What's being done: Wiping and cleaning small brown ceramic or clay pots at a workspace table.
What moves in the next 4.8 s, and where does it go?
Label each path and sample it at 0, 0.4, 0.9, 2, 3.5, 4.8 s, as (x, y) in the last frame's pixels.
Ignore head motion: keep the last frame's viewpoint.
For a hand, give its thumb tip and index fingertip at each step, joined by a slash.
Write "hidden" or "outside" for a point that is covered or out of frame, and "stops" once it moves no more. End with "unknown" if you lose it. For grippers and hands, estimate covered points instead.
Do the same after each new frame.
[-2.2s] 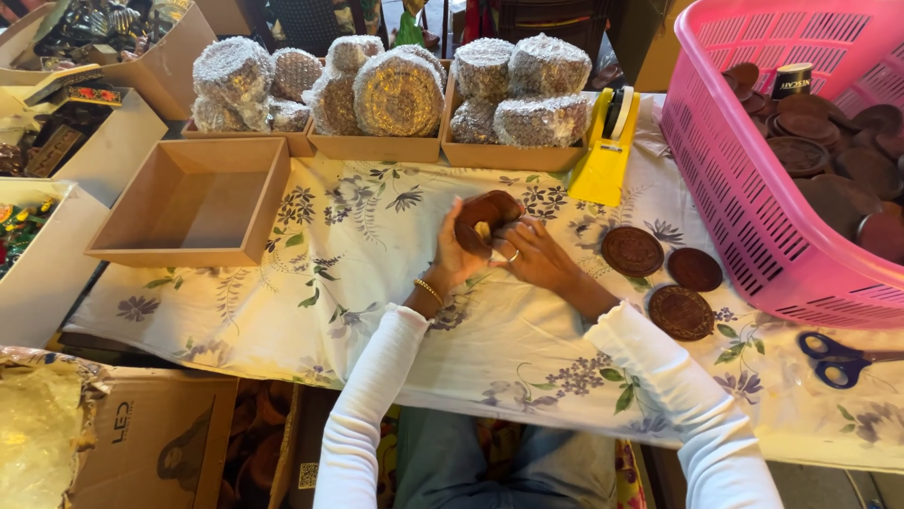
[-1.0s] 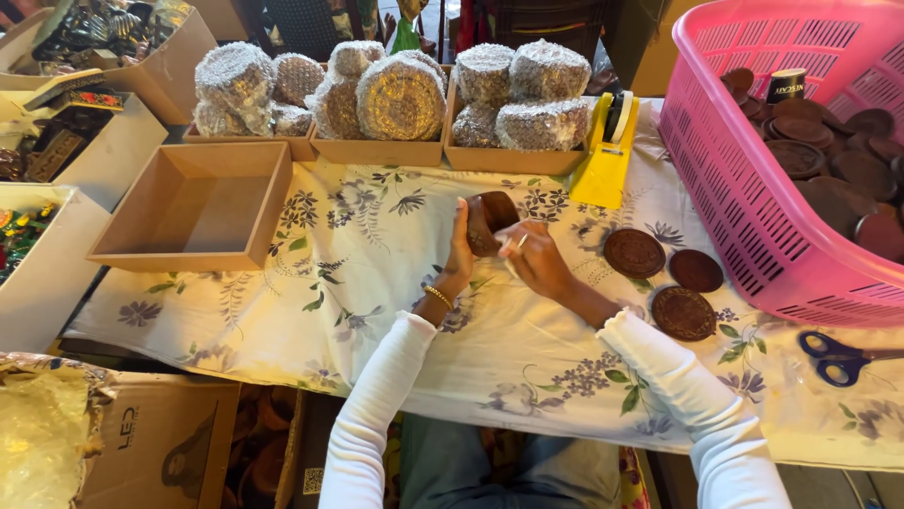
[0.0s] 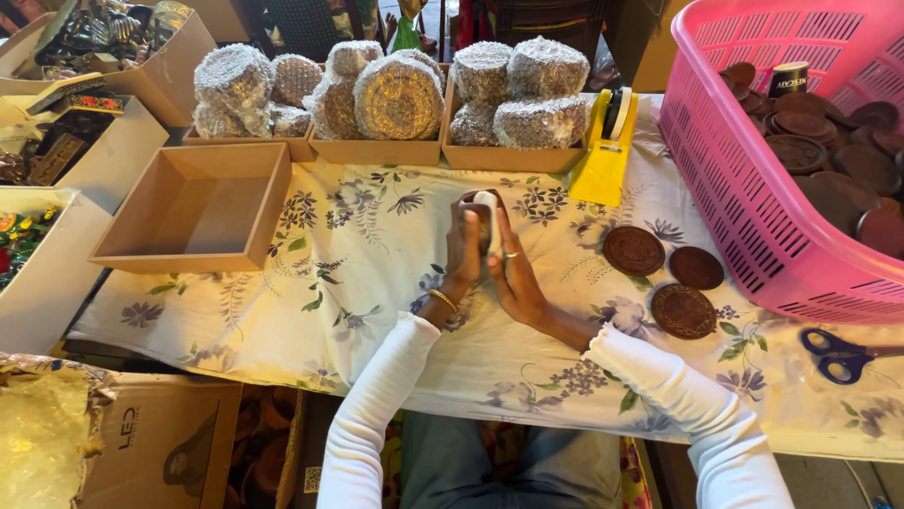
small white wiping cloth: (489, 216) (490, 250) (473, 234) (488, 228) (477, 248) (490, 247)
left hand: (467, 211)/(474, 192) (451, 212)/(455, 194) (447, 197)/(480, 197) (458, 205)/(484, 193) (447, 202)/(478, 196) (465, 208)/(478, 192)
right hand: (490, 255)/(502, 210) (480, 250)/(479, 228) (497, 251)/(479, 234) (486, 241)/(492, 226) (489, 261)/(467, 244) (475, 258)/(484, 232)

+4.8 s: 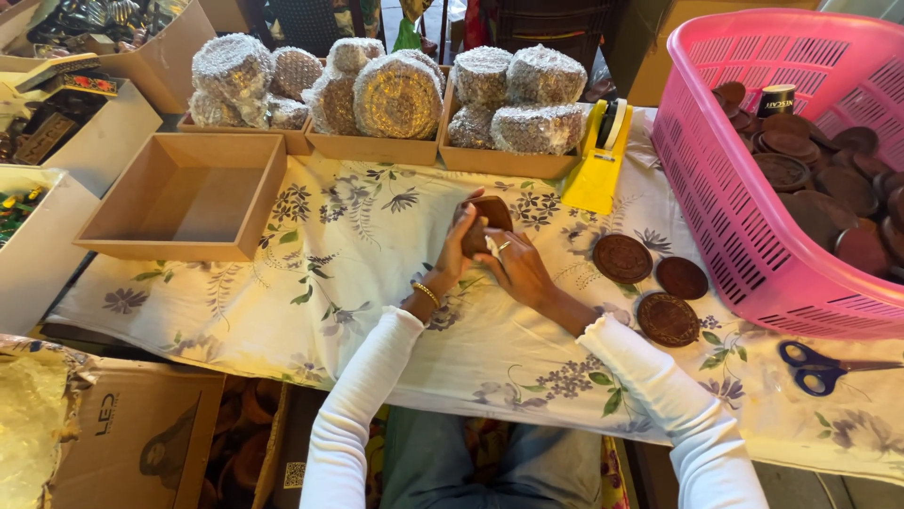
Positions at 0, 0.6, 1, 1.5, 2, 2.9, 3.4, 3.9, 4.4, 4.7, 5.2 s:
brown curved coaster holder: (484, 223) (481, 230) (476, 229) (480, 224) (476, 225) (501, 217) (497, 237) (497, 226) (480, 214) (500, 228) (497, 236)
small white wiping cloth: (492, 246) (506, 212) (498, 231) (479, 251) (495, 228) (502, 239) (511, 241) (505, 248) (483, 238) (495, 233) (499, 222)
left hand: (468, 207)/(481, 191) (467, 204)/(488, 203) (465, 201)/(488, 197) (469, 207)/(485, 198) (461, 204)/(481, 202) (508, 229)/(501, 191) (521, 265)/(511, 199) (512, 255)/(480, 183) (480, 244)/(470, 173) (504, 264)/(503, 197) (498, 259)/(499, 193)
right hand: (477, 257)/(487, 231) (492, 276)/(484, 237) (510, 247)/(493, 239) (490, 268)/(469, 255) (485, 262)/(486, 238) (494, 262)/(509, 243) (495, 276)/(509, 217) (500, 258)/(508, 239) (502, 244)/(496, 219) (504, 247)/(500, 232) (513, 227)/(513, 221)

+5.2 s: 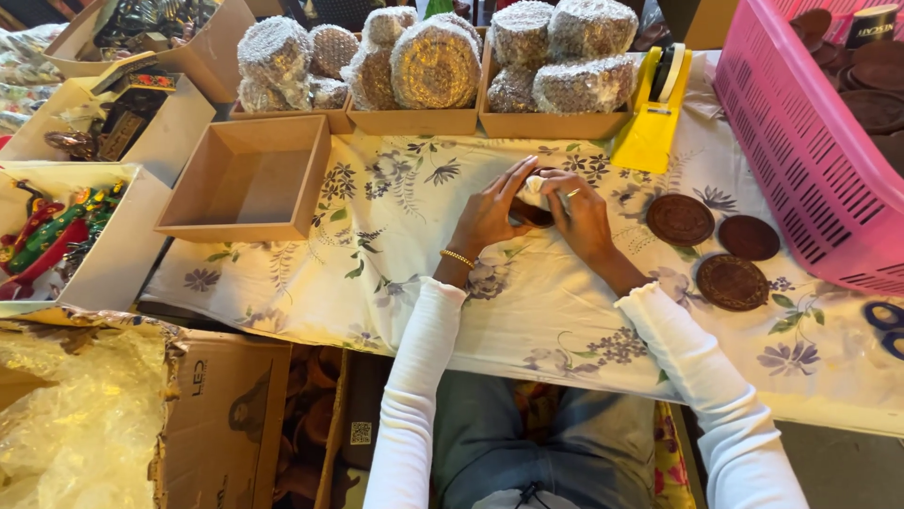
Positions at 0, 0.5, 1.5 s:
right hand: (548, 192)/(548, 185) (518, 233)/(526, 179) (524, 223)/(523, 205)

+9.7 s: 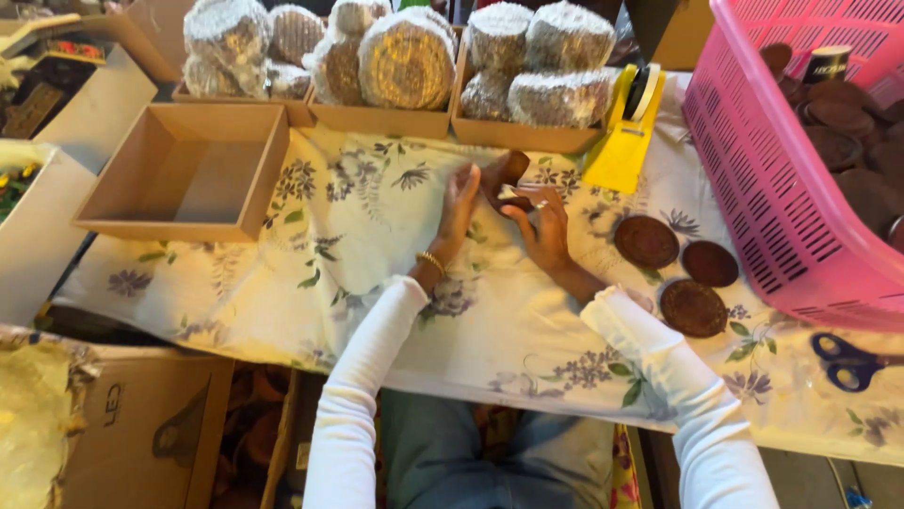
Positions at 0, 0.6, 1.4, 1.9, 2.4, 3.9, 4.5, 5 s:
brown curved coaster holder: (503, 180) (488, 198) (495, 209) (494, 201) (496, 200) (501, 219) (509, 219) (508, 229)
small white wiping cloth: (514, 197) (486, 217) (507, 200) (500, 196) (496, 197) (512, 197) (526, 197) (513, 205)
left hand: (473, 165)/(467, 155) (466, 173)/(494, 159) (469, 176)/(513, 176) (470, 176)/(508, 179) (473, 181)/(507, 180) (519, 228)/(508, 194) (525, 229)/(513, 183) (534, 263)/(516, 184)
right hand: (505, 207)/(516, 190) (478, 248)/(480, 214) (518, 216)/(519, 203) (486, 252)/(500, 206) (492, 245)/(499, 207) (526, 213)/(520, 186) (530, 219)/(530, 188) (522, 228)/(517, 201)

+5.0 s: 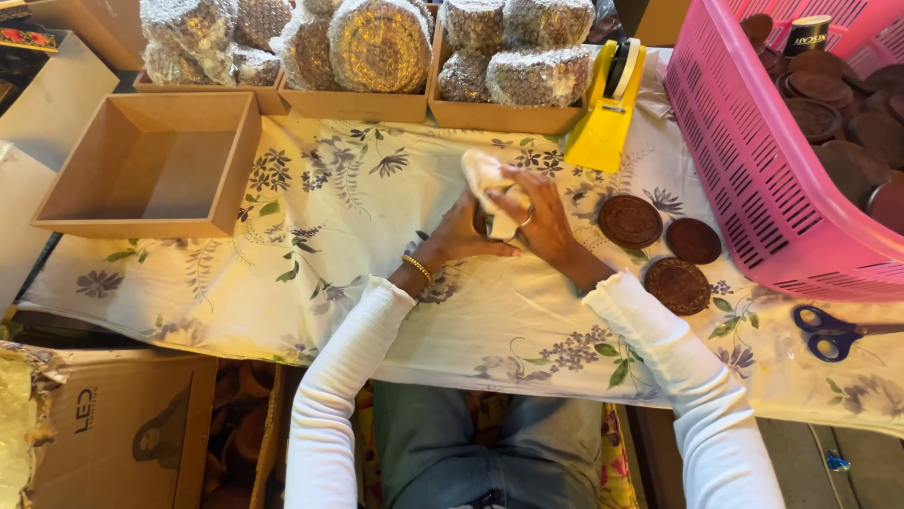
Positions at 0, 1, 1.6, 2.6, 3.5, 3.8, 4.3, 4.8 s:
brown curved coaster holder: (489, 215) (492, 207) (491, 203) (427, 162) (412, 161) stops
small white wiping cloth: (493, 191) (509, 185) (522, 182) (507, 199) (468, 215) (466, 218) (471, 219) (486, 193)
left hand: (516, 249)/(496, 169) (519, 238)/(497, 179) (519, 232)/(505, 178) (462, 172)/(431, 145) (443, 164)/(410, 153) stops
right hand: (503, 214)/(496, 186) (518, 195)/(508, 163) (519, 192)/(522, 169) (507, 203)/(546, 148) (483, 218)/(481, 181) (491, 230)/(483, 189) (491, 223)/(489, 206) (512, 193)/(514, 173)

